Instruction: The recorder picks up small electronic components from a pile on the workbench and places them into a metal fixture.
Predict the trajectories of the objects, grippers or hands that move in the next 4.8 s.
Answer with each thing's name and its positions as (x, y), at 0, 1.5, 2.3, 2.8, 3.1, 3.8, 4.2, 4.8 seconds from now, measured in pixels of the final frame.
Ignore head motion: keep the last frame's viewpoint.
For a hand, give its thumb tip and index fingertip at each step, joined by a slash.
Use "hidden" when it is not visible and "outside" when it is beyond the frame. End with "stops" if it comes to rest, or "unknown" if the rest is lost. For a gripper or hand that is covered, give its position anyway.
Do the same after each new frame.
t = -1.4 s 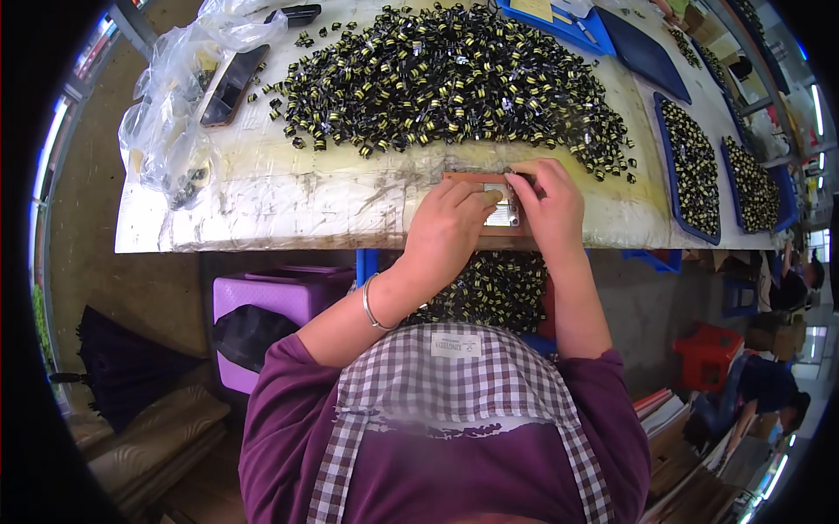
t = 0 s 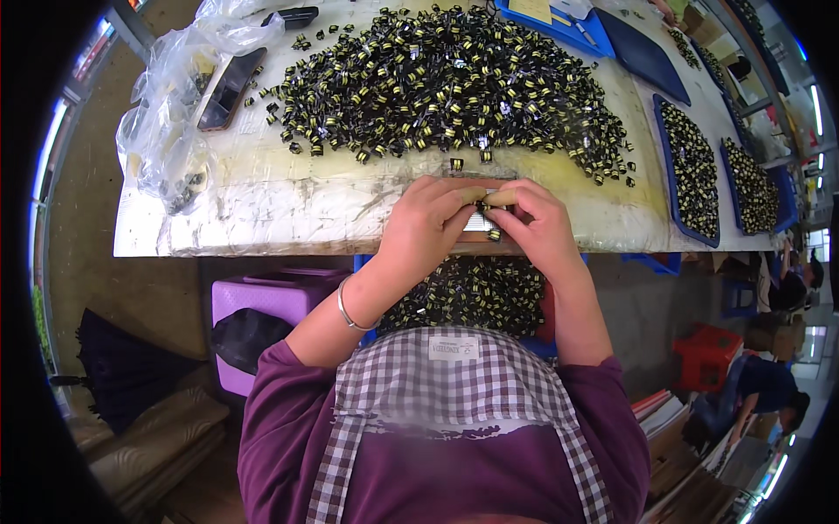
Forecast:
black and yellow component: hidden (501, 188) (485, 208) (486, 212) (487, 209) (498, 205) (494, 242) (494, 242)
black and yellow component: (456, 165) (456, 165) (463, 188) hidden hidden hidden hidden hidden
left hand: (471, 209)/(477, 193) (482, 212)/(489, 197) (464, 195)/(465, 183) (459, 194)/(465, 179) (462, 195)/(469, 180) (483, 208)/(489, 198) (466, 173)/(475, 153) (458, 173)/(458, 163)
right hand: (491, 214)/(492, 202) (500, 191)/(505, 179) (486, 210)/(489, 198) (485, 206)/(487, 196) (491, 206)/(492, 197) (504, 198)/(504, 184) (489, 207)/(489, 195) (486, 210)/(491, 200)

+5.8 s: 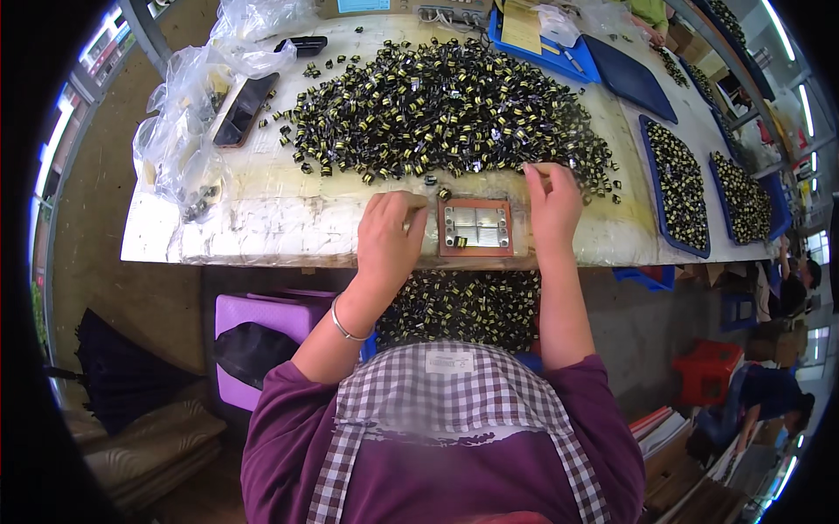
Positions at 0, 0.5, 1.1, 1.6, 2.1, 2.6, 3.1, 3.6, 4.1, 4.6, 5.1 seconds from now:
black and yellow component: (444, 194) (444, 194) (444, 194) (450, 202) (455, 210) hidden hidden hidden hidden hidden hidden
black and yellow component: hidden (515, 186) (489, 201) (481, 229) (472, 222) (495, 246) stops
black and yellow component: (430, 181) (430, 181) (430, 181) (430, 181) (430, 181) (430, 181) (430, 181) (430, 181) (444, 194) (458, 207) (471, 219)
black and yellow component: hidden hidden hidden hidden hidden hidden (496, 210) (493, 210) (476, 221) stops
left hand: (425, 212)/(421, 204) (478, 228)/(482, 219) (461, 227)/(469, 215) (448, 205)/(453, 190) (456, 219)/(462, 202) (475, 234)/(485, 218) (482, 229)/(489, 218) (473, 236)/(484, 218) (441, 192)/(444, 177) (457, 219)/(450, 211) (462, 222)/(465, 209)
right hand: (525, 170)/(534, 171) (515, 193)/(525, 188) (477, 207)/(486, 196) (482, 236)/(485, 225) (479, 232)/(481, 222) (510, 197)/(514, 187) (496, 213)/(497, 200) (498, 217)/(497, 202) (482, 230)/(482, 220) stops

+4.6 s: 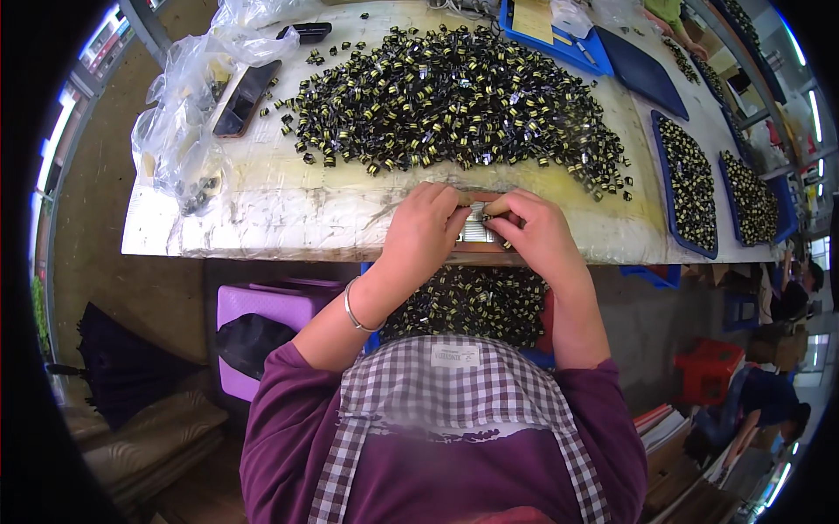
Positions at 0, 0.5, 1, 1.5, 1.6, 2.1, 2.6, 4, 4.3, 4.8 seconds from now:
black and yellow component: (467, 200) (480, 214) hidden hidden hidden hidden hidden hidden hidden hidden
black and yellow component: (482, 216) (486, 211) (497, 250) (497, 250) hidden hidden hidden hidden hidden hidden
black and yellow component: hidden hidden hidden (510, 189) (501, 185) (497, 185) (490, 210) (514, 249) stops
black and yellow component: hidden hidden hidden hidden hidden hidden hidden hidden (538, 168) (536, 192)
left hand: (465, 212)/(458, 205) (471, 216)/(474, 203) (486, 226)/(489, 218) (488, 219)/(491, 204) (487, 179)/(491, 158) (456, 188)/(458, 174) (466, 212)/(472, 195) (487, 227)/(492, 214) (486, 227)/(490, 214) (457, 191)/(458, 181)
right hand: (491, 223)/(494, 214) (492, 222)/(495, 213) (524, 183)/(537, 177) (511, 194)/(523, 187) (503, 192)/(513, 178) (497, 193)/(504, 183) (494, 215)/(497, 203) (522, 152)/(535, 151) (533, 171)/(544, 165) (534, 196)/(539, 184)

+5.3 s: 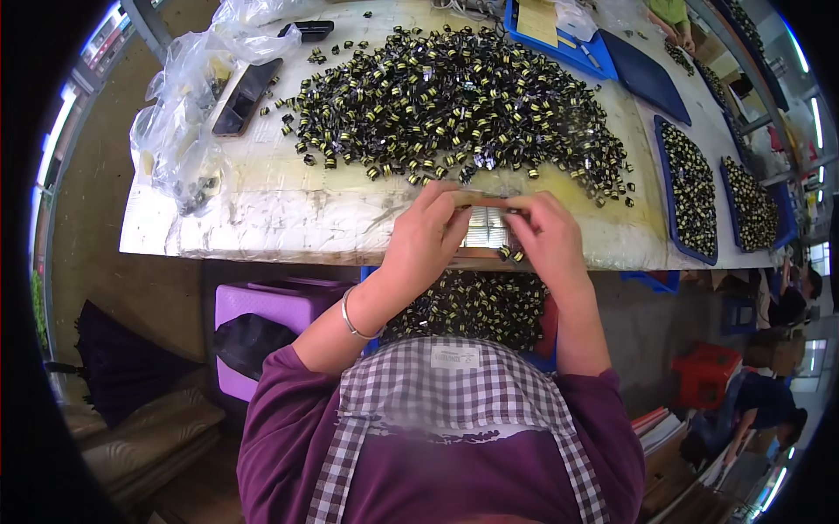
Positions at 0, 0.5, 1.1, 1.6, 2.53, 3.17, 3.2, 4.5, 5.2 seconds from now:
black and yellow component: (511, 211) (485, 222) hidden hidden hidden hidden hidden hidden hidden
black and yellow component: hidden hidden hidden (483, 223) (496, 242) (496, 242) (496, 242) hidden hidden
black and yellow component: hidden hidden hidden hidden (519, 164) (512, 202) (512, 202) (508, 270) hidden
black and yellow component: hidden hidden hidden hidden hidden (527, 182) (527, 182) (530, 180) (506, 212)
left hand: (464, 214)/(472, 197) (475, 227)/(477, 213) (493, 233)/(493, 223) (480, 190)/(476, 179) (484, 230)/(490, 221) (487, 231)/(491, 222) (489, 231)/(492, 223) (485, 227)/(491, 214) (462, 206)/(470, 191)
right hand: (518, 208)/(519, 193) (492, 231)/(492, 220) (527, 180)/(534, 171) (494, 227)/(493, 216) (514, 169)/(527, 156) (516, 210)/(524, 205) (514, 208)/(522, 202) (522, 192)/(530, 181) (509, 217)/(511, 202)

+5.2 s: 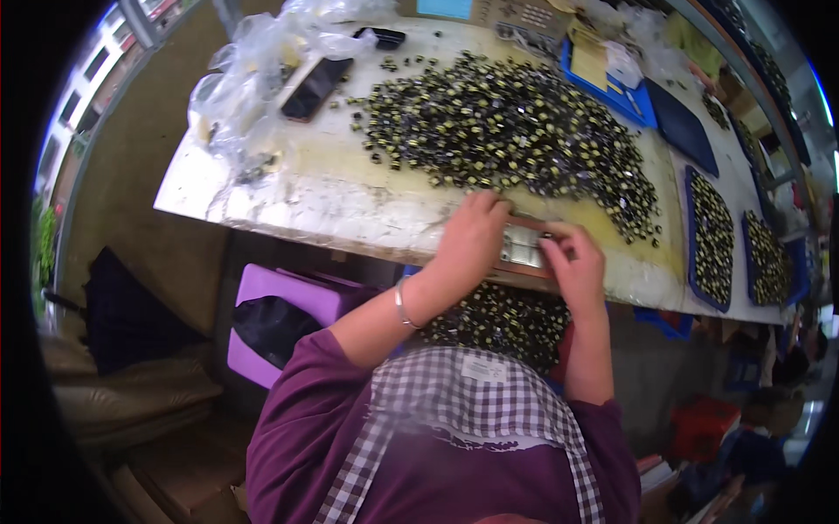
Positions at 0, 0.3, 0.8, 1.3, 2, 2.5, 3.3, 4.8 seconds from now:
black and yellow component: (545, 236) (528, 242) (538, 255) (548, 268) hidden hidden hidden hidden
black and yellow component: hidden hidden hidden hidden hidden (569, 226) (530, 245) hidden
left hand: (508, 224)/(516, 212) (502, 221)/(510, 210) (523, 246)/(526, 236) (532, 251)/(535, 243) (559, 248)/(558, 235) (490, 224)/(489, 203) (511, 236)/(517, 222) (516, 223)/(522, 207)
right hand: (547, 241)/(551, 228) (527, 248)/(534, 240) (530, 245)/(538, 239) (551, 207)/(557, 196) (573, 203)/(576, 189) (566, 233)/(573, 217) (534, 254)/(536, 242) (537, 247)/(537, 234)

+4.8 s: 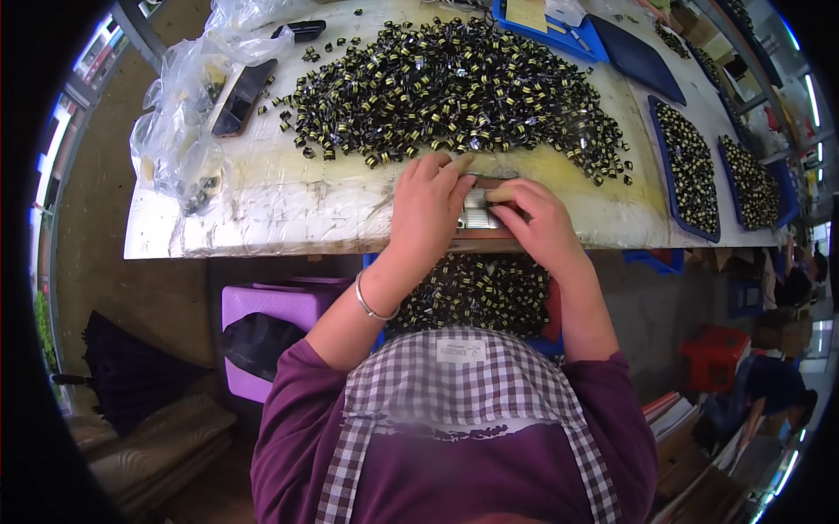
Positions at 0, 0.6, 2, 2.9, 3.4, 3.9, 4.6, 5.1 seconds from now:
black and yellow component: hidden hidden (471, 174) (469, 197) hidden hidden hidden hidden
black and yellow component: hidden hidden hidden hidden (526, 183) (546, 180) (505, 193) (486, 206)
left hand: (469, 187)/(473, 169) (473, 205)/(477, 191) (472, 182)/(465, 172) (468, 201)/(469, 190) (488, 210)/(492, 201) (487, 213)/(492, 200) (445, 157)/(444, 147) (471, 198)/(476, 180)
right hand: (498, 208)/(495, 195) (491, 213)/(492, 202) (491, 213)/(495, 203) (490, 210)/(494, 197) (525, 191)/(525, 176) (553, 189)/(546, 167) (501, 199)/(501, 181) (494, 214)/(497, 203)

